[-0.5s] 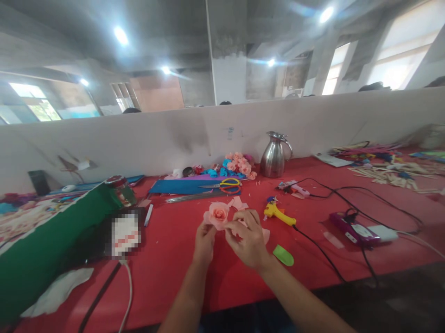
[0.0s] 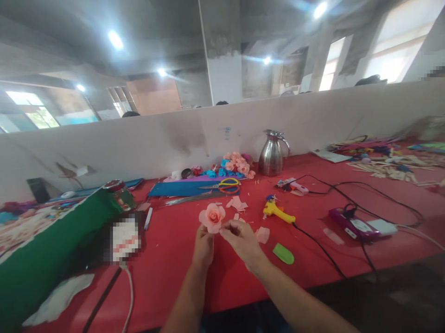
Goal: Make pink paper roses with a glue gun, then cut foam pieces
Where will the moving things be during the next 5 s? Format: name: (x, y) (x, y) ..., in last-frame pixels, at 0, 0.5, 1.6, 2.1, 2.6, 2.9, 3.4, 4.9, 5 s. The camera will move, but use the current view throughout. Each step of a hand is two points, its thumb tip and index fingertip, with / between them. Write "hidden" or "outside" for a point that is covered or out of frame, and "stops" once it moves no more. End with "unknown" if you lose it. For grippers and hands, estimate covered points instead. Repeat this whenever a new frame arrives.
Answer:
right hand: (222, 228)/(223, 235) (226, 224)/(227, 230) (231, 215)/(230, 223) (231, 222)/(229, 221) (230, 220)/(235, 233) (228, 224)/(230, 232) (229, 227)/(229, 229) (234, 231)/(231, 223) (228, 230)/(226, 219)

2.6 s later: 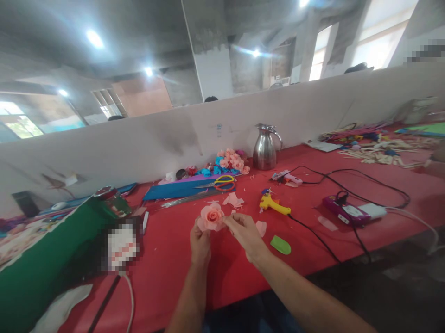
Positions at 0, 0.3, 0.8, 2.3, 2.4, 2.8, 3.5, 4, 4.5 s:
pink paper rose: (211, 217) (211, 218) (212, 219) (214, 218) (214, 219) (201, 208) (211, 208) (209, 217) (216, 221)
left hand: (213, 227)/(210, 217) (212, 227)/(210, 220) (216, 227)/(214, 225) (220, 226)/(219, 219) (219, 225)/(217, 221) (209, 219)/(208, 224) (217, 220)/(216, 224) (216, 222)/(216, 219) (217, 225)/(215, 218)
right hand: (225, 218)/(231, 230) (223, 222)/(226, 230) (224, 225)/(225, 227) (230, 229)/(228, 220) (224, 228)/(222, 217) (211, 223)/(209, 215) (220, 215)/(218, 213) (223, 221)/(220, 217) (232, 209)/(226, 212)

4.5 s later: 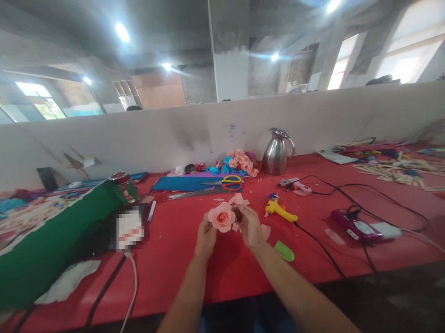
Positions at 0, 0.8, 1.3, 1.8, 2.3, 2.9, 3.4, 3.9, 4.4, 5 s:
pink paper rose: (222, 217) (190, 204) (197, 205) (208, 209) (205, 202) (214, 203) (219, 204) (220, 204) (219, 204) (215, 209)
pink paper petal: (266, 231) (266, 231) (266, 231) (256, 230) (218, 205) (221, 213) (224, 209) (224, 210) hidden hidden
left hand: (223, 221)/(221, 214) (197, 212)/(197, 210) (205, 211)/(204, 210) (216, 214)/(214, 213) (213, 215)/(210, 218) (218, 215)/(215, 220) (222, 217)/(219, 220) (223, 218)/(221, 221) (222, 217)/(219, 221) (219, 218)/(219, 212)
right hand: (239, 208)/(232, 210) (278, 205)/(270, 207) (283, 237)/(276, 229) (264, 229)/(261, 231) (223, 208)/(225, 206) (222, 212)/(221, 213) (225, 210)/(222, 210) (227, 208)/(225, 209) (226, 209)/(228, 207) (222, 217)/(222, 218)

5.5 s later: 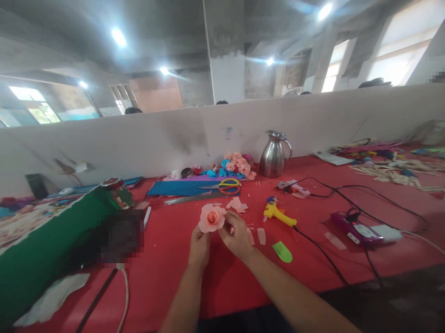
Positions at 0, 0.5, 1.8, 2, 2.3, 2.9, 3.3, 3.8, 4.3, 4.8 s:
pink paper rose: (211, 218) (211, 218) (206, 209) (210, 209) (212, 209) (213, 210) (213, 211) (211, 213) (209, 218) (209, 219)
right hand: (220, 226)/(218, 228) (219, 227)/(214, 226) (218, 219)/(218, 219) (218, 218)/(220, 216) (218, 217)/(220, 219) (219, 218)/(223, 218) (217, 220)/(222, 220) (216, 224)/(221, 224) (219, 222)/(219, 217) (220, 220)/(219, 217)

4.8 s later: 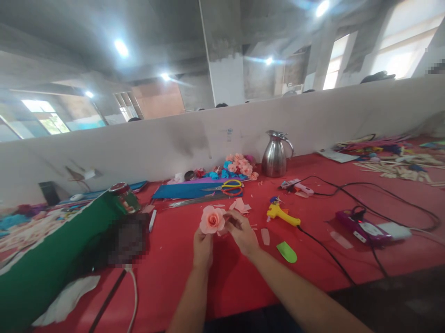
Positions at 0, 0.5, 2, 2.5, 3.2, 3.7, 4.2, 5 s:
right hand: (223, 221)/(222, 218) (229, 213)/(228, 218) (219, 226)/(217, 227) (223, 221)/(221, 224) (222, 225)/(224, 229) (224, 225)/(225, 229) (223, 220)/(227, 227) (227, 216)/(231, 222)

